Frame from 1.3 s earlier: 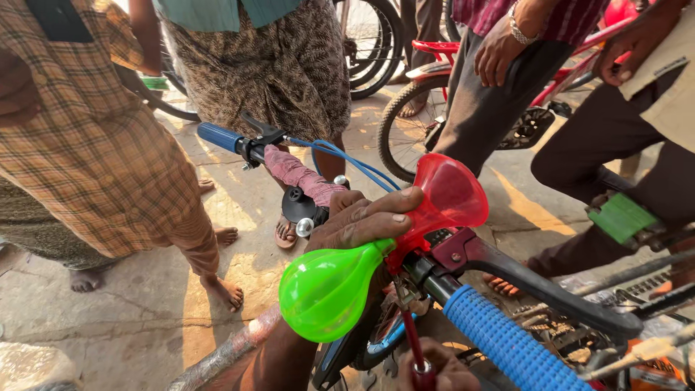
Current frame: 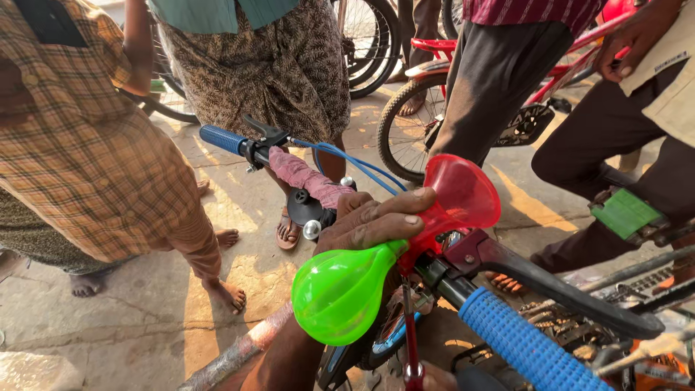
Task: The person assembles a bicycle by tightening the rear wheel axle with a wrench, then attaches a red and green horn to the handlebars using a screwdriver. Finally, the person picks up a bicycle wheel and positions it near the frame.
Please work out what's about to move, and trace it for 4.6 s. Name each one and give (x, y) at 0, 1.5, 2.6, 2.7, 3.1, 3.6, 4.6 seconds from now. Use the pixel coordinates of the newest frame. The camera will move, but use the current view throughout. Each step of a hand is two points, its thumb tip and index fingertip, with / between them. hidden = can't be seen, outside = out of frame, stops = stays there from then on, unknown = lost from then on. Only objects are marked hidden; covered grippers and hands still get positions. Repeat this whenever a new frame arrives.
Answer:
red-handled screwdriver: (412, 342) (408, 345) (408, 343) (408, 348) (407, 344) (420, 351) (450, 346)
left hand: (410, 246)/(416, 232) (413, 246)/(420, 226) (414, 247)/(420, 227) (413, 246)/(420, 226) (416, 247)/(418, 225) (422, 245)/(418, 220) (436, 240)/(436, 200)
right hand: (424, 366)/(407, 357) (426, 388)/(406, 359) (435, 379)/(406, 370) (432, 385)/(407, 364) outside/(408, 359) (415, 383)/(422, 351) (437, 372)/(466, 351)

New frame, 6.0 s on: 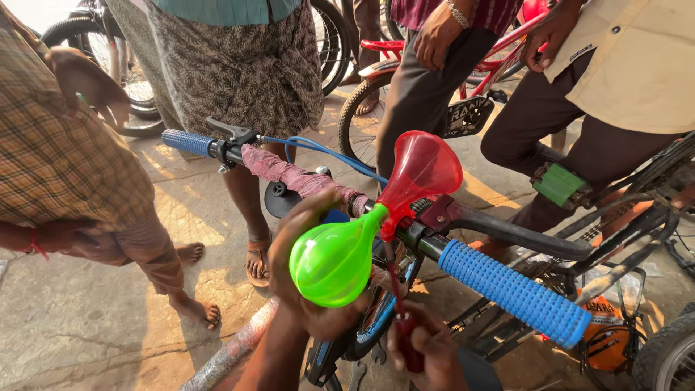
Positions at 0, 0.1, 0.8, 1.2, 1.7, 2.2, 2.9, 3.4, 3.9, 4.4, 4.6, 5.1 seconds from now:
red-handled screwdriver: (400, 307) (394, 311) (391, 326) (348, 317) (248, 310) (273, 283) (395, 285) (449, 268) (412, 226) (396, 221) (390, 219) (376, 214)
orange child's bicycle with horn: (274, 308) (274, 308) (274, 308) (261, 323) (259, 329) (286, 305) (291, 295) (299, 284) (295, 286) (282, 301) (278, 312) (270, 314)
left hand: (381, 274)/(312, 212) (381, 297)/(295, 224) (376, 301)/(313, 215) (269, 330)/(247, 307) (295, 309)/(284, 300) (297, 292)/(292, 272) (379, 216)/(342, 209) (369, 230)/(360, 212) (365, 241)/(351, 222) (344, 224)/(324, 210) (342, 227)/(336, 218) (367, 233)/(338, 217)
right hand: (423, 332)/(396, 304) (414, 333)/(393, 307) (399, 352)/(394, 322) (360, 324)/(362, 302) (274, 306)/(272, 283) (293, 289)/(294, 266) (389, 302)/(401, 280) (452, 290)/(458, 268) (460, 244)/(457, 224) (471, 231)/(464, 216) (415, 248)/(412, 233) (365, 250)/(372, 210)

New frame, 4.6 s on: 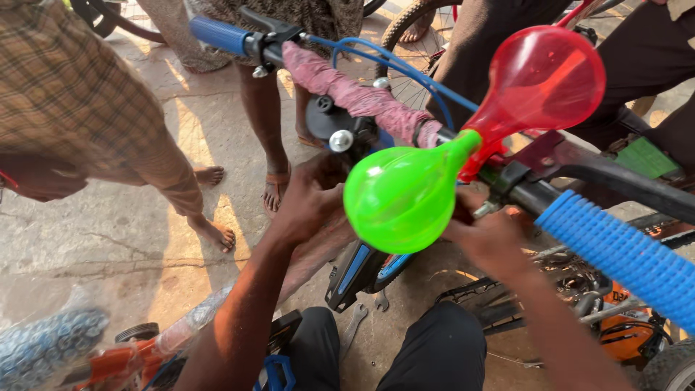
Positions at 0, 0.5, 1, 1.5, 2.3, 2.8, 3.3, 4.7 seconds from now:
red-handled screwdriver: (415, 181) (399, 172) (481, 245) hidden hidden hidden (432, 152) (426, 154)
orange child's bicycle with horn: (271, 272) (259, 273) (233, 293) (255, 278) (249, 294) (247, 285) (240, 287) (230, 293)
left hand: (355, 187)/(350, 173) (383, 200)/(351, 175) (350, 222)/(319, 186) (360, 213)/(320, 178) (368, 224)/(346, 198) (342, 212)/(314, 191) (358, 228)/(341, 206) (342, 251)/(332, 220)
right hand: (438, 222)/(438, 203) (381, 211)/(396, 167) (467, 268)/(475, 234) (541, 173)/(529, 150) (502, 146)/(485, 122) (459, 148)/(443, 133) (407, 186)/(392, 172) (480, 127)/(464, 99)

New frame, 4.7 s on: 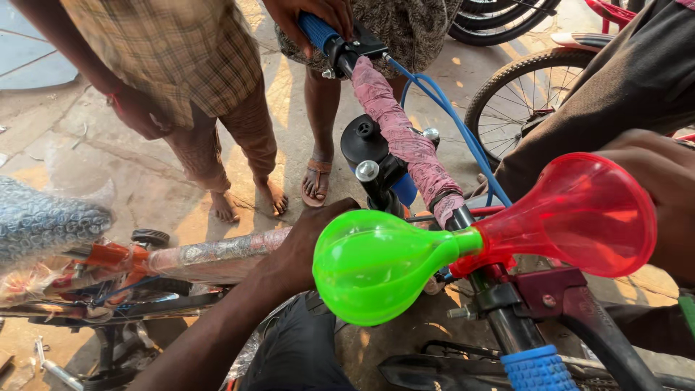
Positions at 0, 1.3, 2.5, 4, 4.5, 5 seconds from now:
red-handled screwdriver: (486, 211) hidden (256, 285) (319, 195) (342, 226) (334, 275)
orange child's bicycle with horn: (255, 250) (253, 252) (289, 235) (318, 258) (318, 268) (308, 296)
left hand: (365, 262)/(369, 230) (373, 248)/(374, 221) (265, 259)/(253, 235) outside outside outside
right hand: (556, 211)/(552, 177) (551, 219)/(558, 178) (282, 321)/(286, 284) (323, 224)/(344, 222) (342, 254)/(359, 255) (330, 293)/(356, 291)

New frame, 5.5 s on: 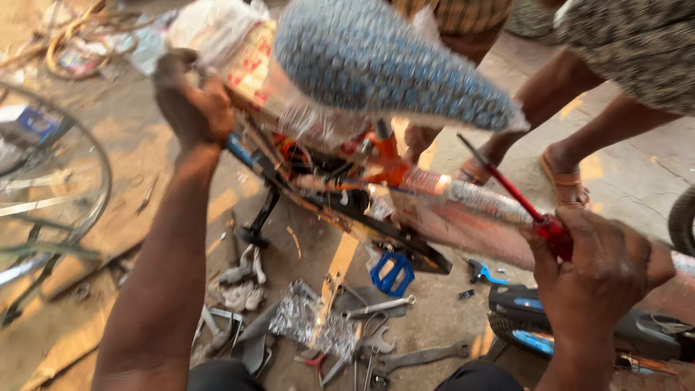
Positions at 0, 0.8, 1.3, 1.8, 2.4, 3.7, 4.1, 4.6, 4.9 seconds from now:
red-handled screwdriver: (526, 204) (438, 319) (412, 341) (450, 356) (369, 370) (311, 346) (296, 316) (409, 382) outside
orange child's bicycle with horn: (456, 223) (615, 347) stops
right hand: (525, 232)/(566, 224) (427, 331)/(441, 316) (411, 358)/(423, 337) (441, 365)/(450, 349) (369, 360)/(359, 353) (335, 329)/(327, 326) (293, 336)/(293, 340) (416, 342)/(408, 333) outside

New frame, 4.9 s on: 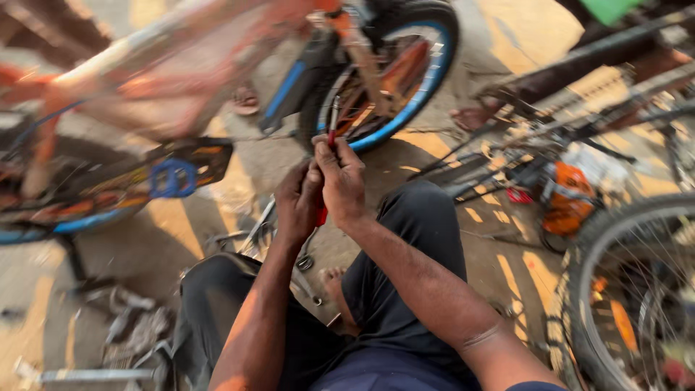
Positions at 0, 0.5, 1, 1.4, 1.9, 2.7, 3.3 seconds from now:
red-handled screwdriver: (327, 168) (424, 156) outside (526, 316) (467, 316) stops
bicycle wheel with grey tyre: (657, 304) (657, 304) (657, 304) (657, 304) (657, 304) outside outside
left hand: (316, 170)/(319, 159) (403, 182)/(406, 187) (594, 285)/(576, 265) (514, 301)/(507, 294) (535, 299)/(531, 285) (542, 298)/(534, 286) (565, 302)/(564, 288)
right hand: (324, 148)/(315, 142) (430, 133)/(422, 124) (671, 260)/(655, 242) (529, 293)/(519, 295) (588, 329)/(609, 336) outside outside

